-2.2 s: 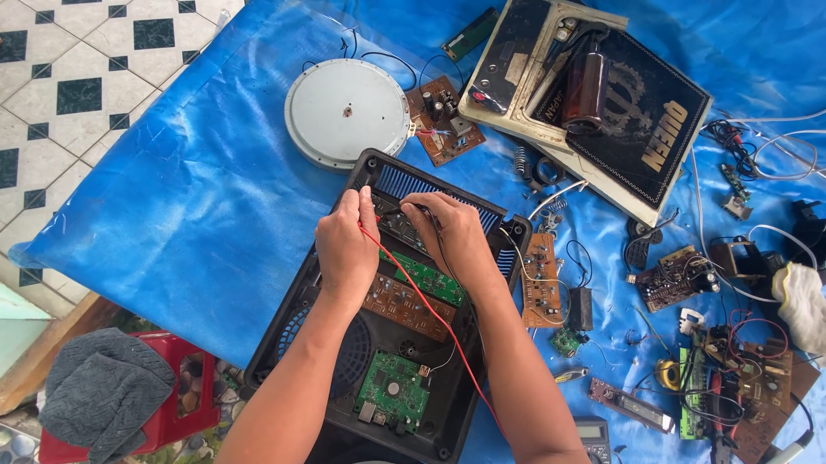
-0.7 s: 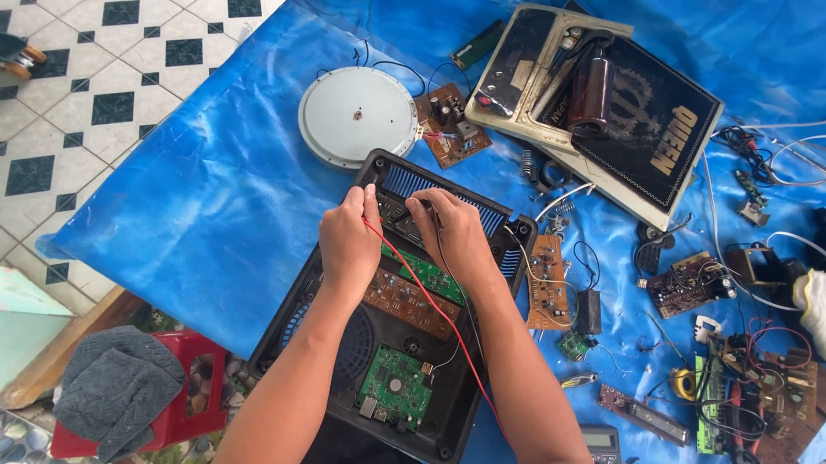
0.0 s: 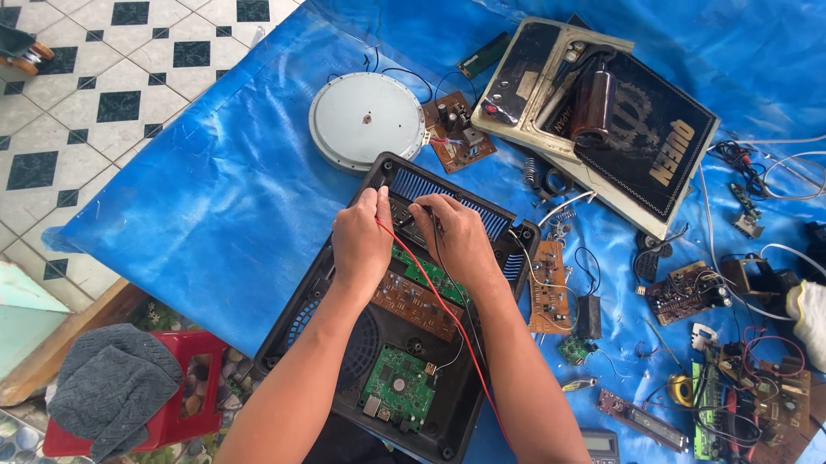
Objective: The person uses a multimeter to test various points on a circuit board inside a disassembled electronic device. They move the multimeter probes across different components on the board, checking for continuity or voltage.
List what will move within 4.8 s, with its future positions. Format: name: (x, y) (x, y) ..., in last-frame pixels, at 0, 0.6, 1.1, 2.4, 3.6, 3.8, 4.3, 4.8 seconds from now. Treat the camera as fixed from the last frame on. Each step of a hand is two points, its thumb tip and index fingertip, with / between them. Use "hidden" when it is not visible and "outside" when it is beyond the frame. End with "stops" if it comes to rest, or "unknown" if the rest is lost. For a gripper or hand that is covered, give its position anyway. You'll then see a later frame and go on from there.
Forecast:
black multimeter probe: (426, 210) (426, 210) (423, 213) (436, 206) stops
right hand: (415, 205)/(412, 208) (414, 203)/(410, 205) (412, 209)/(407, 208) (425, 199)/(421, 202) (424, 200)/(422, 201) (424, 200)/(421, 201) (431, 196)/(428, 198) (431, 196)/(429, 200)

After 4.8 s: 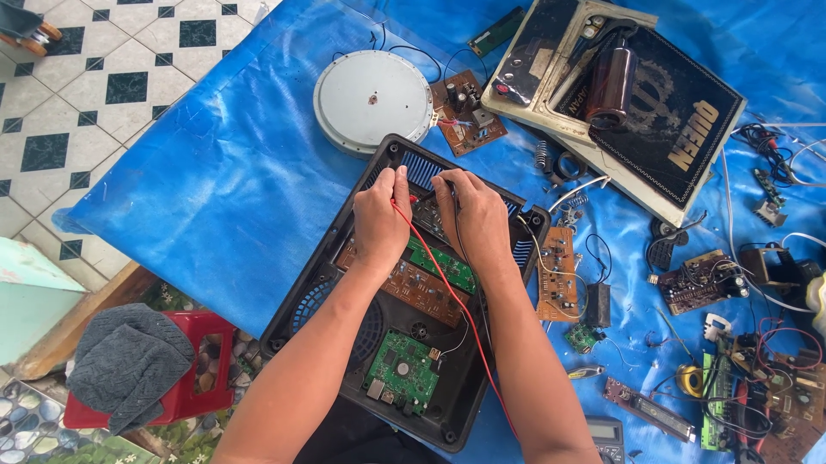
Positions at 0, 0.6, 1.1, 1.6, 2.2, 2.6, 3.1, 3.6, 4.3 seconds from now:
red multimeter probe: (400, 201) (399, 201) (403, 206) (403, 206) (411, 210) (409, 209) (413, 208) (410, 207) (418, 216)
black multimeter probe: (447, 187) (448, 185) (451, 186) (449, 187) (454, 185) (457, 185) (461, 185) stops
left hand: (404, 168)/(404, 198) (403, 168)/(404, 197) (406, 172)/(406, 203) (409, 174)/(406, 203) (417, 178)/(414, 207) (414, 177)/(411, 205) (420, 177)/(417, 207) (417, 174)/(415, 205) (428, 185)/(423, 215)
right hand: (437, 180)/(435, 184) (436, 180)/(437, 185) (440, 177)/(438, 185) (438, 179)/(437, 185) (443, 176)/(443, 184) (445, 177)/(446, 185) (449, 175)/(449, 184) stops

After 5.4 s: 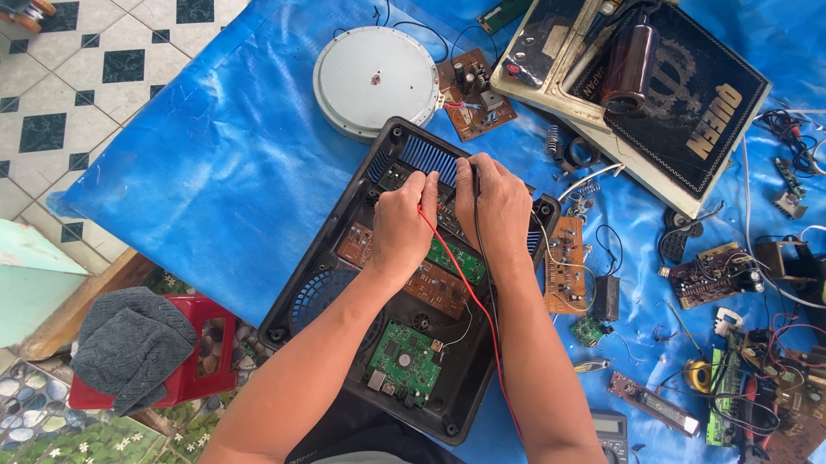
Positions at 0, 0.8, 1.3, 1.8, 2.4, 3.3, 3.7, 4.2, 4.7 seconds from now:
red multimeter probe: (423, 208) (426, 209) (429, 210) (431, 209) (435, 213) (437, 215) stops
black multimeter probe: (474, 173) (476, 175) (476, 176) (492, 173) (490, 177) (500, 178) (499, 179) (487, 184) (488, 184)
left hand: (435, 173)/(431, 204) (441, 176)/(435, 207) (443, 180)/(437, 211) (448, 177)/(441, 209) (450, 179)/(444, 211) (453, 182)/(444, 214) stops
right hand: (461, 162)/(462, 173) (465, 160)/(465, 176) (465, 162)/(466, 176) (481, 156)/(481, 172) (477, 158)/(478, 176) (486, 160)/(485, 179) (485, 160)/(485, 179) (471, 171)/(473, 184) (473, 171)/(474, 186)

